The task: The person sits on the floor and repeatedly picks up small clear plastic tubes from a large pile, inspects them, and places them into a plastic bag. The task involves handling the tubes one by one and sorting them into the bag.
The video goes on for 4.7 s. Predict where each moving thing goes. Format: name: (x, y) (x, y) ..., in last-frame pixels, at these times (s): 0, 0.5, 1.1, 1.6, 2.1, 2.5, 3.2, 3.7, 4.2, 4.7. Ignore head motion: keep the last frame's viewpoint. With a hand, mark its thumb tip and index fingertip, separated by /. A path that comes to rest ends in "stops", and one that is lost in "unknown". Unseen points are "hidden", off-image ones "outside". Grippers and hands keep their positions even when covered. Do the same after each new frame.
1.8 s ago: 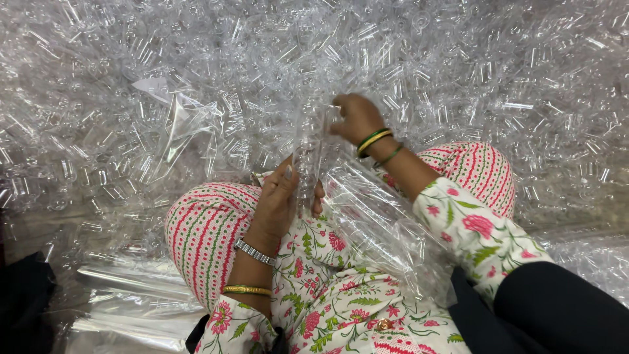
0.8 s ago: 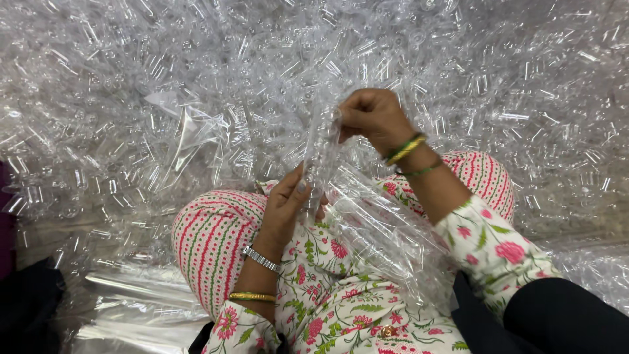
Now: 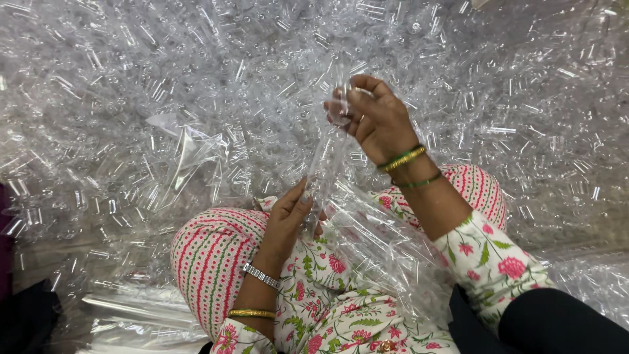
stack of clear plastic tubes: (325, 172) (323, 170) (323, 191) (317, 121) (286, 123) (290, 119) (318, 132) (320, 136) (538, 209) (578, 323)
left hand: (309, 198)/(311, 176) (307, 199)/(307, 175) (295, 190)/(321, 183) (313, 204)/(297, 162) (307, 193)/(295, 167) (310, 196)/(301, 169) (316, 202)/(303, 174) (318, 200)/(301, 170) outside/(440, 280) (422, 341)/(441, 327)
right hand: (354, 96)/(354, 86) (344, 130)/(341, 115) (356, 156)/(341, 135) (322, 191)/(315, 167) (327, 186)/(314, 169) (334, 184)/(316, 178) (349, 157)/(334, 148) (361, 178)/(363, 125) (481, 247)/(486, 216) (587, 316)/(590, 278)

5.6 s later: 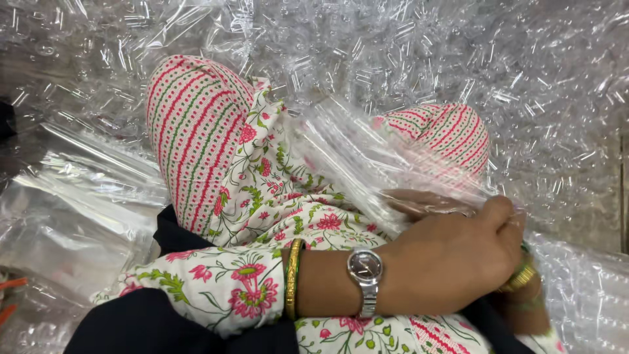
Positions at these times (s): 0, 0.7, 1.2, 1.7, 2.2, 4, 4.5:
clear plastic bag of tubes: (393, 172) (356, 152) (354, 148) (351, 125) (338, 129) stops
left hand: (493, 266)/(514, 238) (507, 234)/(474, 234) (467, 222)/(434, 229) (394, 145)/(381, 148) (299, 31)/(302, 21) (318, 9)/(322, 1) outside/(314, 9)
right hand: (439, 235)/(448, 204) (378, 195)/(385, 176) (391, 185)/(395, 173) (418, 150)/(416, 146) (385, 11)/(397, 3) outside outside

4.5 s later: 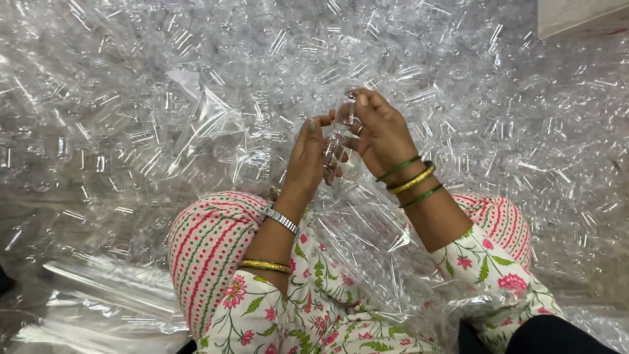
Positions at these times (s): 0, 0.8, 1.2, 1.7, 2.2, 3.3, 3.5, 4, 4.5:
stack of clear plastic tubes: (331, 157) (330, 146) (327, 149) (333, 142) (336, 150) (337, 149) (336, 147) (344, 134) (353, 144)
left hand: (310, 119)/(330, 112) (309, 123)/(336, 123) (321, 125)/(335, 123) (315, 122)/(325, 110) (325, 126)/(339, 124) (331, 128)/(340, 120) (334, 130)/(338, 128) (339, 132)/(341, 117) (345, 141)/(351, 132)
right hand: (361, 97)/(352, 91) (344, 130)/(346, 106) (353, 116)/(358, 95) (351, 101)/(344, 113) (369, 96)/(369, 77) (341, 145)/(352, 129) (358, 120)/(370, 111) (373, 107)/(363, 89) (389, 94)/(380, 84)

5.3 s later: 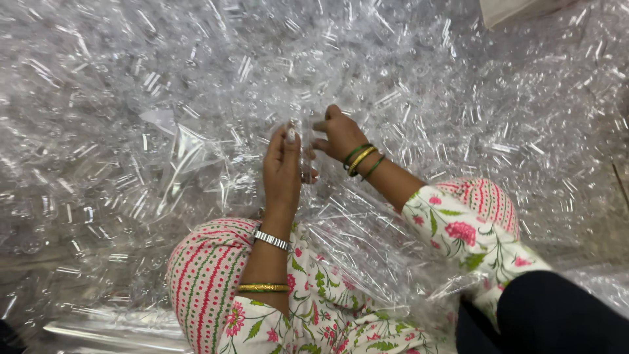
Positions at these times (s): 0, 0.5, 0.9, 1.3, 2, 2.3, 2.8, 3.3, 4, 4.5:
stack of clear plastic tubes: (300, 143) (332, 145) (339, 156) (346, 149) (345, 161) (336, 154) (349, 151) (358, 141) (365, 133) (357, 166)
small clear plastic tube: hidden hidden (412, 64) (380, 99) hidden hidden hidden hidden hidden hidden
left hand: (292, 136)/(293, 122) (323, 150)/(326, 133) (333, 159)/(333, 128) (334, 160)/(333, 129) (330, 162)/(341, 141) (330, 158)/(329, 131) (335, 164)/(333, 137) (334, 167)/(334, 141) (337, 168)/(335, 137) (298, 141)/(342, 147)
right hand: (315, 141)/(316, 127) (354, 113)/(368, 71) (416, 68)/(409, 49) (391, 99)/(375, 85) (379, 124)/(367, 110) (402, 83)/(396, 86) (372, 116)/(374, 101) (400, 105)/(398, 68) (422, 93)/(429, 77) (398, 144)/(392, 117)

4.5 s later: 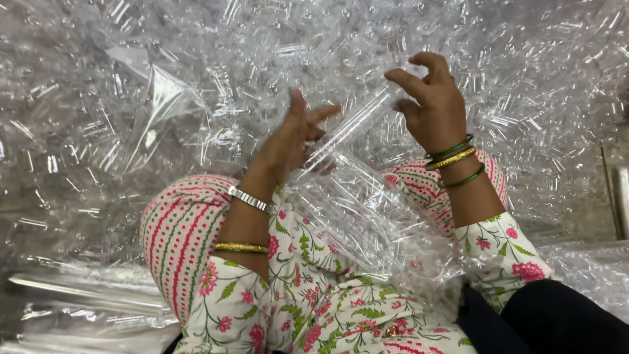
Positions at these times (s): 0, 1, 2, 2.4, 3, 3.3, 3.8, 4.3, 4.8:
clear plastic bag of tubes: (369, 221) (381, 231) (442, 234) (582, 320) (555, 292) (613, 291) (525, 293) (437, 252) (397, 297)
stack of clear plastic tubes: (349, 128) (508, 267) hidden hidden hidden hidden hidden hidden hidden
left hand: (287, 93)/(335, 106) (471, 307)/(482, 271) (421, 332)/(389, 320) unknown
right hand: (394, 107)/(391, 75) (558, 296)/(561, 262) (524, 251)/(527, 239) outside outside outside outside (544, 251)/(530, 241) (483, 254)/(472, 262)

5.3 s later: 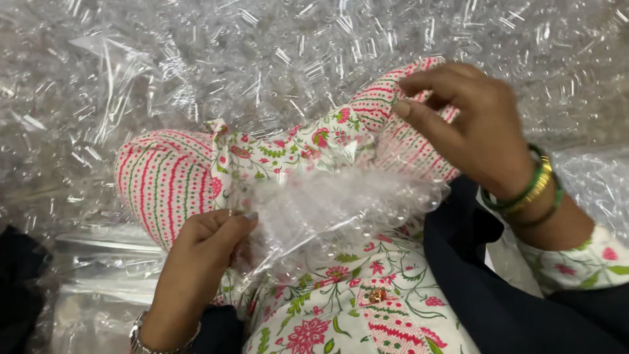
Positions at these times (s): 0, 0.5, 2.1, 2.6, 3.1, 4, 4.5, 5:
clear plastic bag of tubes: (334, 216) (343, 82) hidden (601, 236) (565, 161) stops
small clear plastic tube: hidden hidden hidden hidden hidden hidden (255, 38) (246, 47)
left hand: (248, 220)/(247, 245) (267, 177)/(284, 199) unknown
right hand: (388, 129)/(390, 110) (410, 109)/(430, 61) unknown

